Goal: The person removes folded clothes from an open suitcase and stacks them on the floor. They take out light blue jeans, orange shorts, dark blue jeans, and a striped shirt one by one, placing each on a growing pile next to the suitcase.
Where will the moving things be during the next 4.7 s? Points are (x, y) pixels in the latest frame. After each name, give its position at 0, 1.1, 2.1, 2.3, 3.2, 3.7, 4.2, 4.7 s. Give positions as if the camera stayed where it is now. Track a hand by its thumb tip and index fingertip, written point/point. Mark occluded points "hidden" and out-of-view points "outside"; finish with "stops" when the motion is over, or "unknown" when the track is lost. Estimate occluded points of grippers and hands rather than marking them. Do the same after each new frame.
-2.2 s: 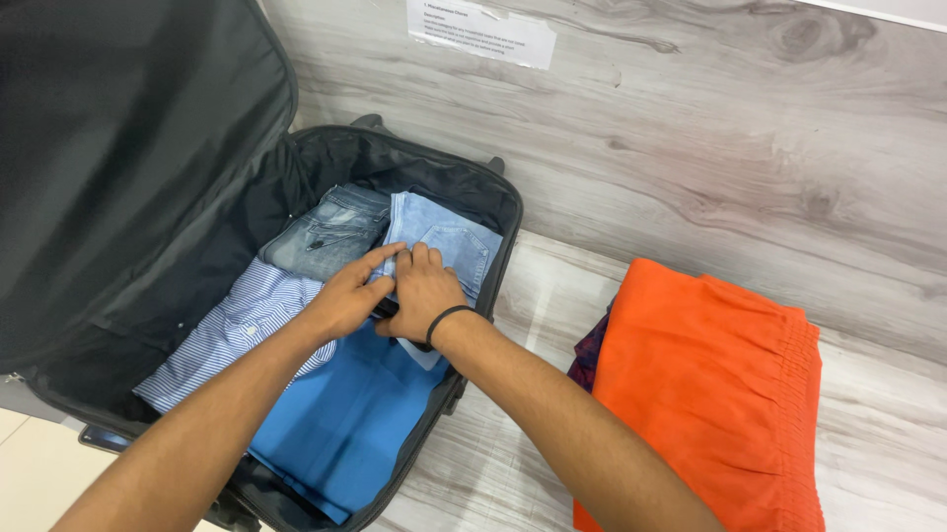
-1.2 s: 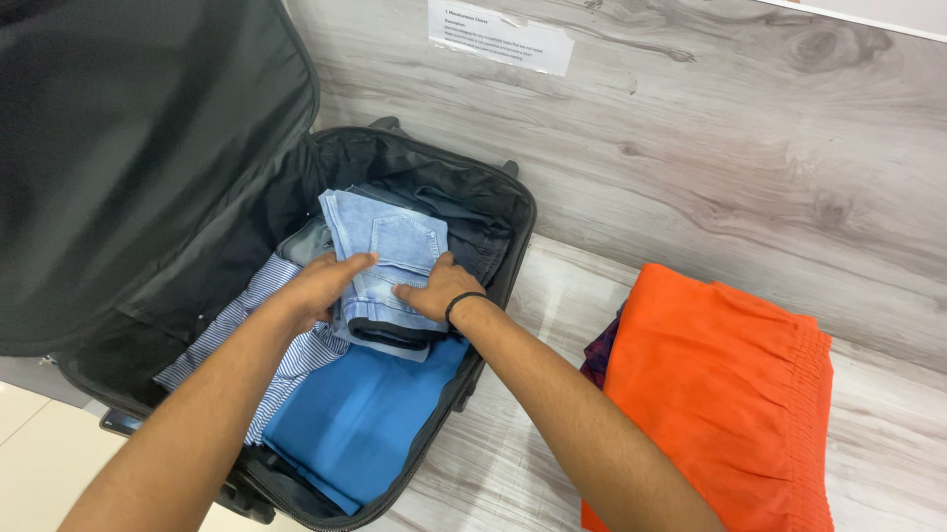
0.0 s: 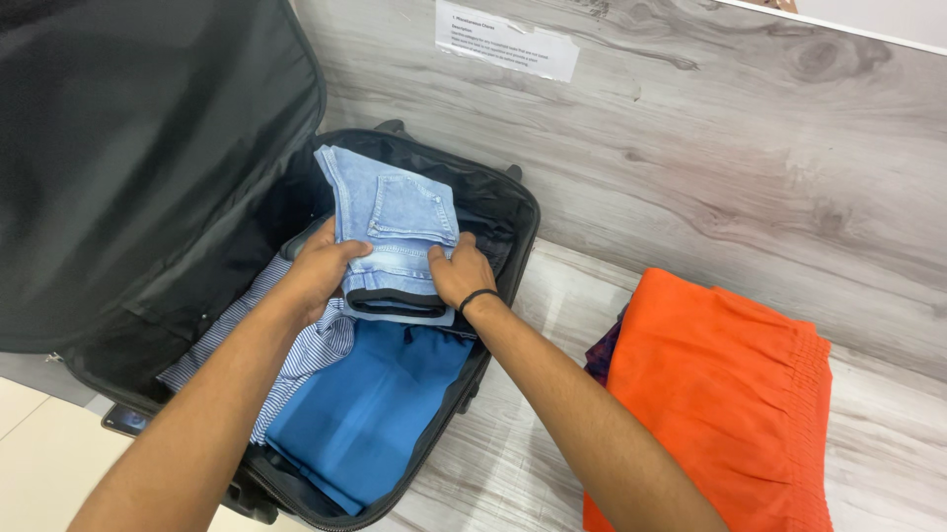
light blue folded jeans: (395, 236) (400, 240) (611, 280) (664, 300) (750, 368) (760, 382) (753, 380) (753, 377)
left hand: (364, 245)/(364, 217) (372, 249)/(345, 199) (593, 295)/(568, 215) (646, 316)/(623, 235) (738, 381)/(714, 305) (754, 390)/(734, 312) (743, 390)/(716, 316) (792, 428)/(762, 324)
right hand: (436, 247)/(462, 244) (438, 241)/(450, 205) (673, 316)/(680, 263) (731, 344)/(741, 291) (816, 419)/(827, 369) (823, 426)/(841, 379) (813, 425)/(825, 386) (856, 413)/(874, 367)

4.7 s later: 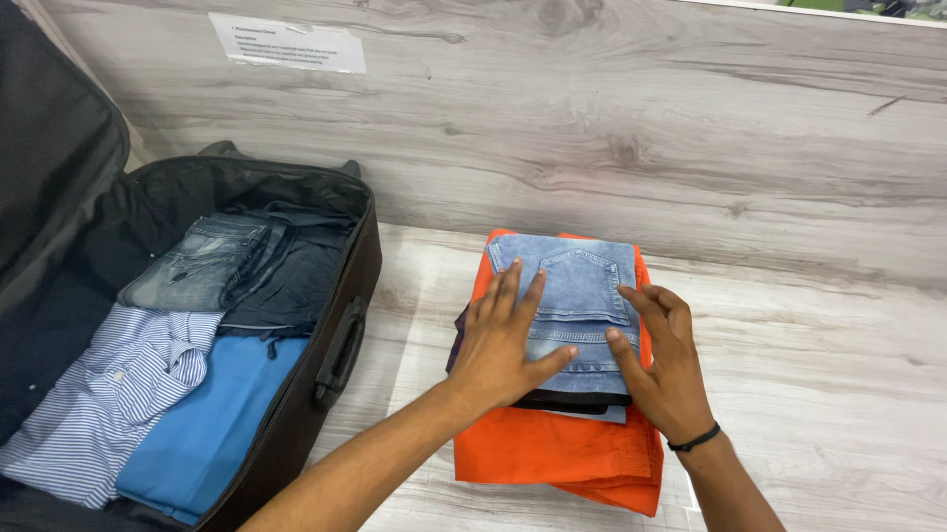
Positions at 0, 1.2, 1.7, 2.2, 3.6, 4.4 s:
left hand: (573, 357)/(538, 273) (588, 385)/(541, 289) (589, 383)/(540, 288) (593, 378)/(545, 293) (564, 408)/(552, 350) (564, 408)/(552, 350)
right hand: (608, 331)/(621, 288) (586, 340)/(588, 291) (588, 340)/(588, 291) (590, 338)/(589, 295) (586, 408)/(591, 351) (585, 405)/(591, 350)

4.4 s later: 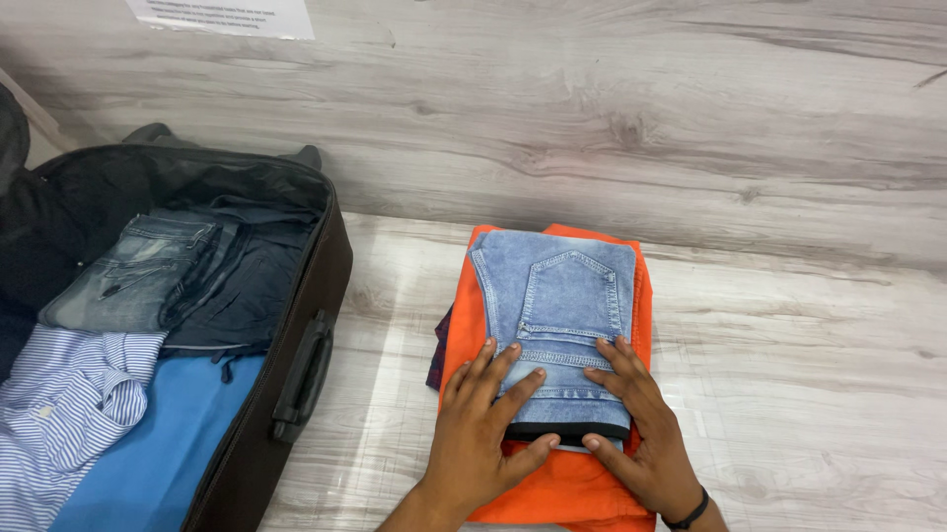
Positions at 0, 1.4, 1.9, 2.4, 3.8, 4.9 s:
left hand: (556, 440)/(542, 375) (398, 471)/(374, 389) (190, 476)/(146, 400) (111, 432)/(76, 370) (88, 301)/(58, 293) (97, 303)/(54, 290)
right hand: (580, 435)/(585, 371) outside/(405, 423) outside/(247, 455) (160, 490)/(163, 398) (166, 295)/(227, 247) (146, 296)/(201, 261)

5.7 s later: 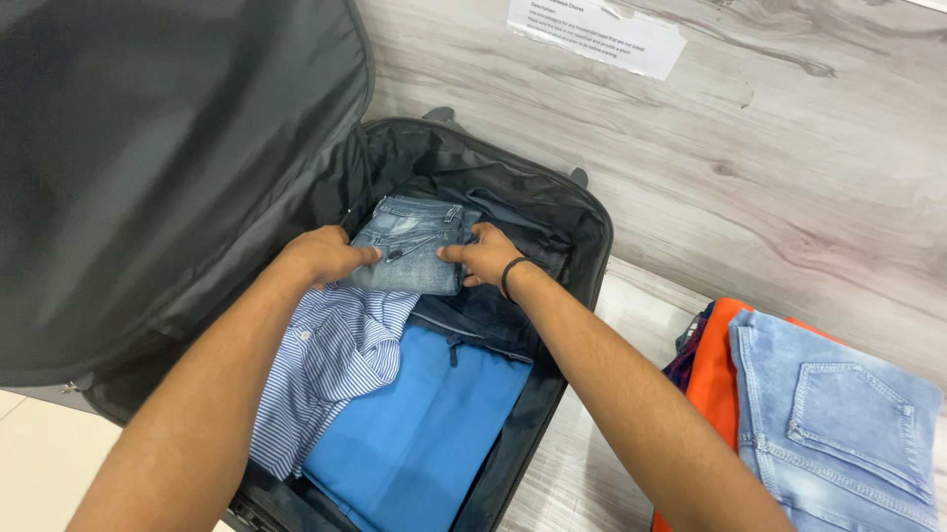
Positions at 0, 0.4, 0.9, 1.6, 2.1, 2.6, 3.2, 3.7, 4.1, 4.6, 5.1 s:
dark blue faded jeans: (408, 245) (407, 241) (399, 239) (494, 245) (664, 287) (835, 362) (909, 445) (903, 449) stops
left hand: (379, 256)/(342, 253) (375, 248)/(358, 256) (364, 241)/(349, 240) (459, 254)/(427, 233) (639, 304)/(578, 261) (816, 394)/(735, 321) (911, 484)/(815, 391) (871, 481)/(794, 398) (907, 504)/(847, 367) (902, 526)/(839, 371) (896, 524)/(826, 370)
right hand: (440, 253)/(478, 230) (441, 245)/(465, 220) (442, 245)/(462, 220) (557, 257)/(563, 220) (769, 315)/(748, 260) outside/(941, 337) outside outside outside outside outside/(940, 428)

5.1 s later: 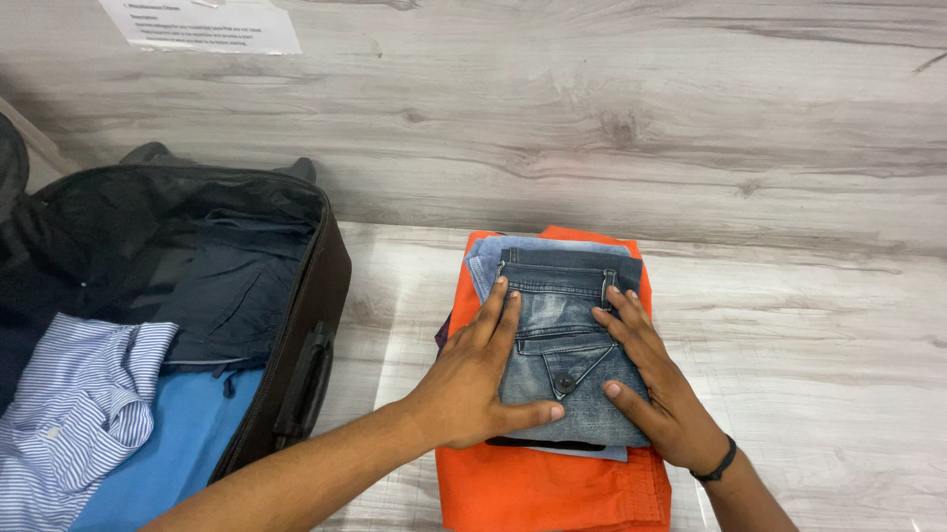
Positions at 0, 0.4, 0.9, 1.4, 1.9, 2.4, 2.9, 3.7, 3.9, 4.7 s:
left hand: (559, 417)/(507, 296) (558, 414)/(507, 296) (558, 417)/(507, 298) (558, 418)/(506, 298) (558, 426)/(510, 294) (553, 440)/(507, 288) (549, 449)/(511, 296) (550, 450)/(505, 296) (545, 450)/(498, 299) (399, 433)/(340, 307)
right hand: (603, 384)/(595, 315) (607, 379)/(596, 313) (608, 381)/(597, 315) (607, 382)/(597, 317) (605, 381)/(601, 312) (611, 404)/(610, 314) (597, 402)/(599, 319) (595, 405)/(598, 321) (595, 406)/(596, 322) (465, 427)/(442, 334)

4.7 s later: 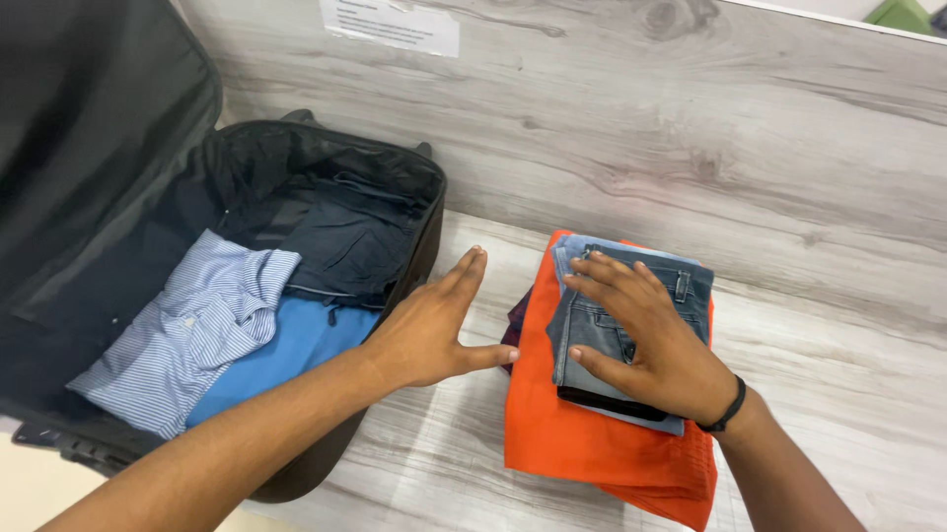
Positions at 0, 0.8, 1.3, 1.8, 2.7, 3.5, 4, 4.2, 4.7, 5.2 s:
blue and white striped shirt: (189, 331) (189, 331) (189, 331) (207, 336) (212, 338) (207, 335) (208, 333) (209, 317) (196, 287) (192, 283)
left hand: (508, 360)/(471, 254) (313, 338)/(259, 259) (231, 331)/(186, 280) (197, 309)/(162, 299) (183, 331)/(165, 321) (176, 329)/(169, 298) (176, 305)/(175, 272) (171, 290)/(168, 259) (152, 258)/(146, 224) (155, 244)/(151, 211)
right hand: (573, 358)/(566, 280) (323, 353)/(303, 291) (251, 344)/(252, 300) (252, 326)/(295, 317) (235, 323)/(252, 317) (239, 328)/(263, 329) (245, 318)/(257, 320) (247, 304)/(260, 306) (242, 262)/(248, 265) (240, 244)/(243, 249)

